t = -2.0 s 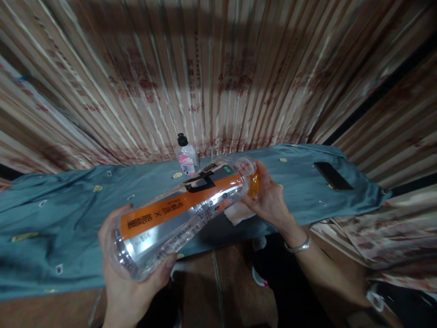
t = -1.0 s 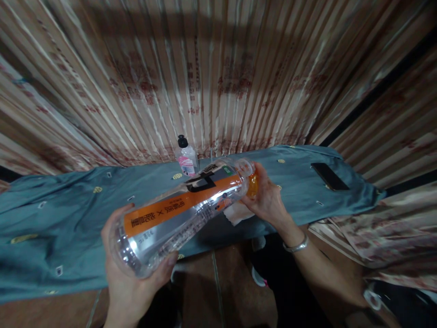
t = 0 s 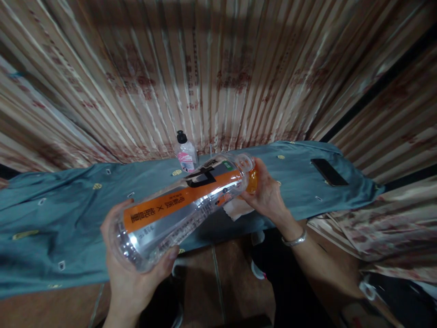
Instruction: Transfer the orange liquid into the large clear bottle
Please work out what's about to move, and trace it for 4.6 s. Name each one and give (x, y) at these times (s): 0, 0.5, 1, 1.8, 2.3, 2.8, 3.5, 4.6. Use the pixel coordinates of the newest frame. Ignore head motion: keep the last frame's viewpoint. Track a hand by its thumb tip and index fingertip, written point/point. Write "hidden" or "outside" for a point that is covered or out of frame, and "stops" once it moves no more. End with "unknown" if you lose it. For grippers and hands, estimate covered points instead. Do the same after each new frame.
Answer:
left hand: (173, 238)/(130, 197) (171, 239)/(128, 198) (169, 240)/(128, 199) (172, 244)/(126, 200) (175, 245)/(127, 201) (171, 237)/(130, 201) (173, 238)/(132, 201) (176, 248)/(125, 202)

